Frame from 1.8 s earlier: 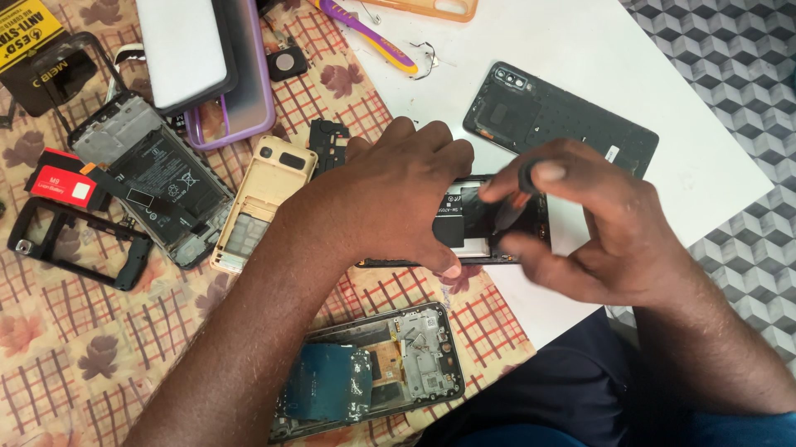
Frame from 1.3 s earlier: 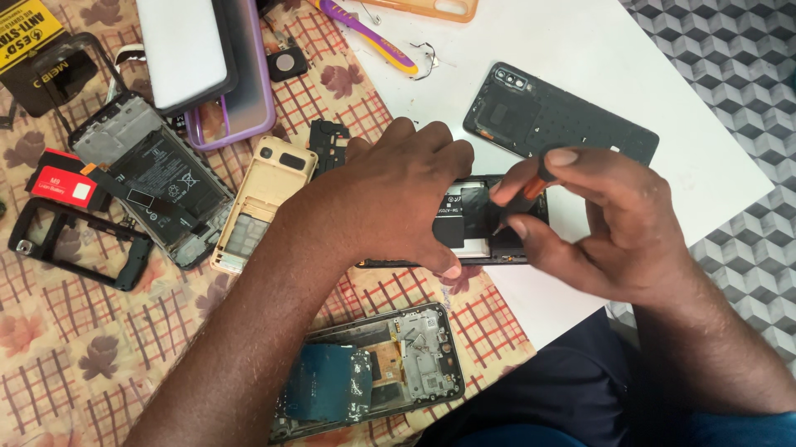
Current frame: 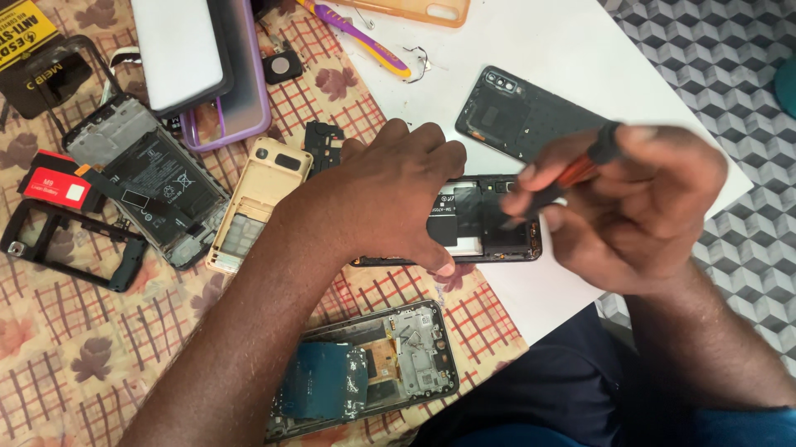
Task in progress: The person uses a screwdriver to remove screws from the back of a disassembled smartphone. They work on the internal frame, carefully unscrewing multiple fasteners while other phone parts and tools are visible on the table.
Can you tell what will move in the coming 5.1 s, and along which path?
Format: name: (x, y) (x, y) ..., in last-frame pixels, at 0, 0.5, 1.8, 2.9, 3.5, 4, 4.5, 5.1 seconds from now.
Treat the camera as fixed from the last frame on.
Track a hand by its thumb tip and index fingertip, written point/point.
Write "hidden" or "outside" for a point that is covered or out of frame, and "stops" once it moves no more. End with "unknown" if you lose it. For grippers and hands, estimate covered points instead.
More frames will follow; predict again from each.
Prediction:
orange and black precision screwdriver: (566, 180) (509, 226) (534, 212) (596, 183) (563, 203) (548, 194) stops
right hand: (545, 211)/(606, 129) (494, 248)/(481, 217) (513, 244)/(515, 224) (548, 212)/(629, 134) (517, 241)/(607, 158) (512, 229)/(590, 144) (514, 234)/(578, 156) (523, 224)/(584, 142)

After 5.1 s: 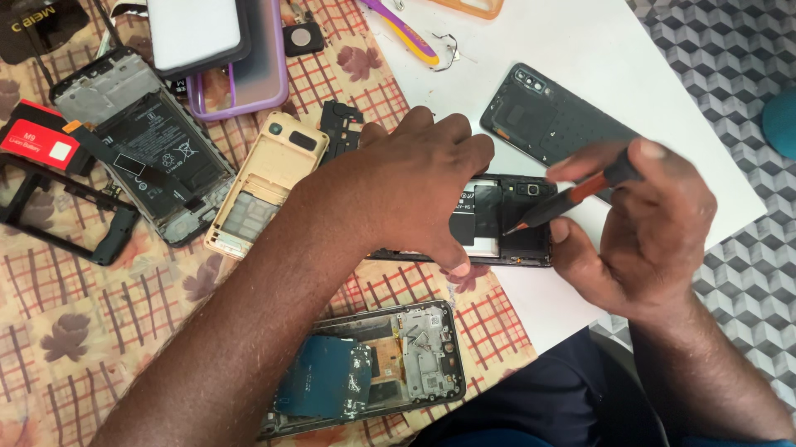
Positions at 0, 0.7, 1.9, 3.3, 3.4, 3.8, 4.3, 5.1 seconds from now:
right hand: (549, 224)/(641, 144) (535, 228)/(628, 133) (534, 232)/(626, 141) (534, 230)/(632, 141) (534, 231)/(626, 134) (547, 223)/(622, 139) (535, 235)/(625, 143) (540, 222)/(626, 133)

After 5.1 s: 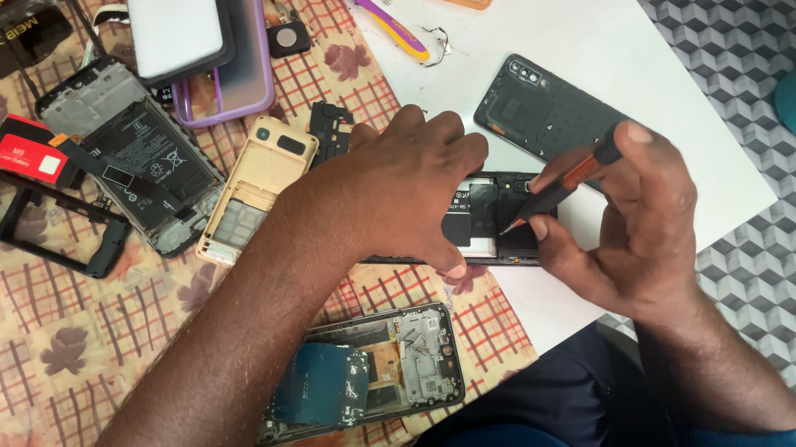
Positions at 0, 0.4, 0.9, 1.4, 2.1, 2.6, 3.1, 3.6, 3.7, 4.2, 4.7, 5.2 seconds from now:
right hand: (534, 221)/(616, 129) (539, 218)/(617, 125) (527, 224)/(620, 126) (537, 222)/(627, 122) (515, 246)/(618, 154) (528, 239)/(625, 134) (533, 225)/(629, 139) (534, 228)/(628, 139) (533, 224)/(635, 125) (545, 219)/(641, 121) (543, 218)/(639, 114) (531, 227)/(637, 117)

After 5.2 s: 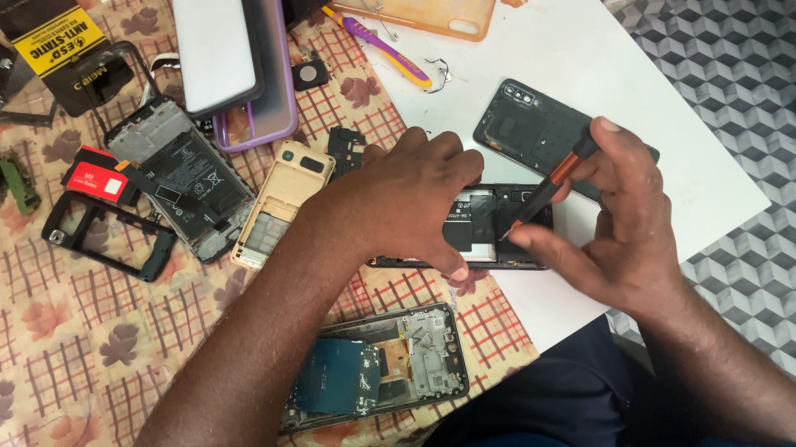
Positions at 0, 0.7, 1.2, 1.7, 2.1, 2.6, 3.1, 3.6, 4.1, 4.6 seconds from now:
orange and black precision screwdriver: (557, 176) (558, 175) (561, 174) (563, 169) (566, 167) (584, 169) (630, 197) (578, 244) (582, 232) (620, 203)
right hand: (523, 232)/(601, 126) (527, 229)/(603, 122) (532, 221)/(607, 119) (534, 211)/(612, 114) (536, 208)/(613, 106) (551, 207)/(642, 111) (596, 229)/(690, 121) (554, 272)/(619, 190) (556, 262)/(629, 180) (586, 232)/(684, 146)

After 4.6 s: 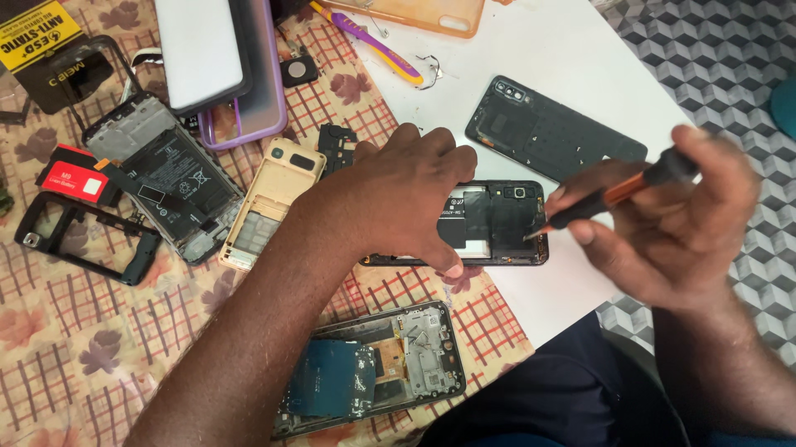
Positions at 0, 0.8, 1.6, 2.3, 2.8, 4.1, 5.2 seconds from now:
orange and black precision screwdriver: (616, 195) (600, 78) (618, 96) (659, 112) (690, 136) (637, 229) (639, 226)
right hand: (581, 225)/(679, 136) (574, 110)/(642, 6) (578, 117)/(591, 99) (615, 120)/(630, 101) (618, 154)/(643, 122) (582, 247)/(595, 208) (595, 242)/(617, 195)

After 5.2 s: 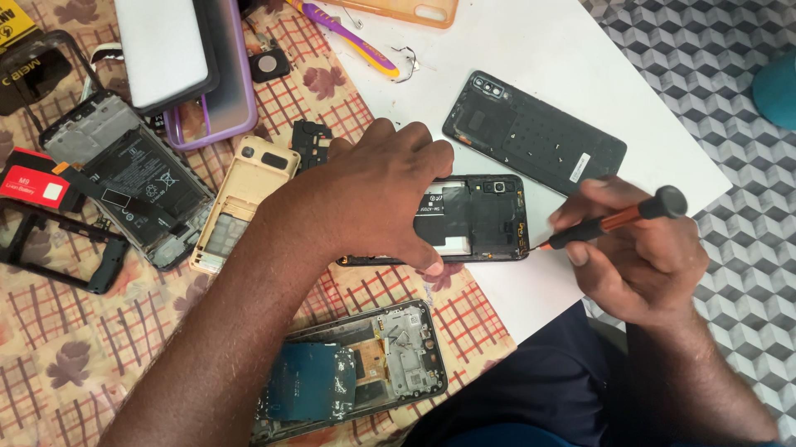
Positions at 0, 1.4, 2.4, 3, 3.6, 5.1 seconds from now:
orange and black precision screwdriver: (611, 222) (590, 217) (587, 223) (604, 217) (609, 219) (601, 228)
right hand: (569, 238)/(589, 192) (560, 240)/(632, 173) (563, 245)/(630, 191) (579, 234)/(668, 189) (581, 231)/(675, 188) (571, 243)/(667, 210)

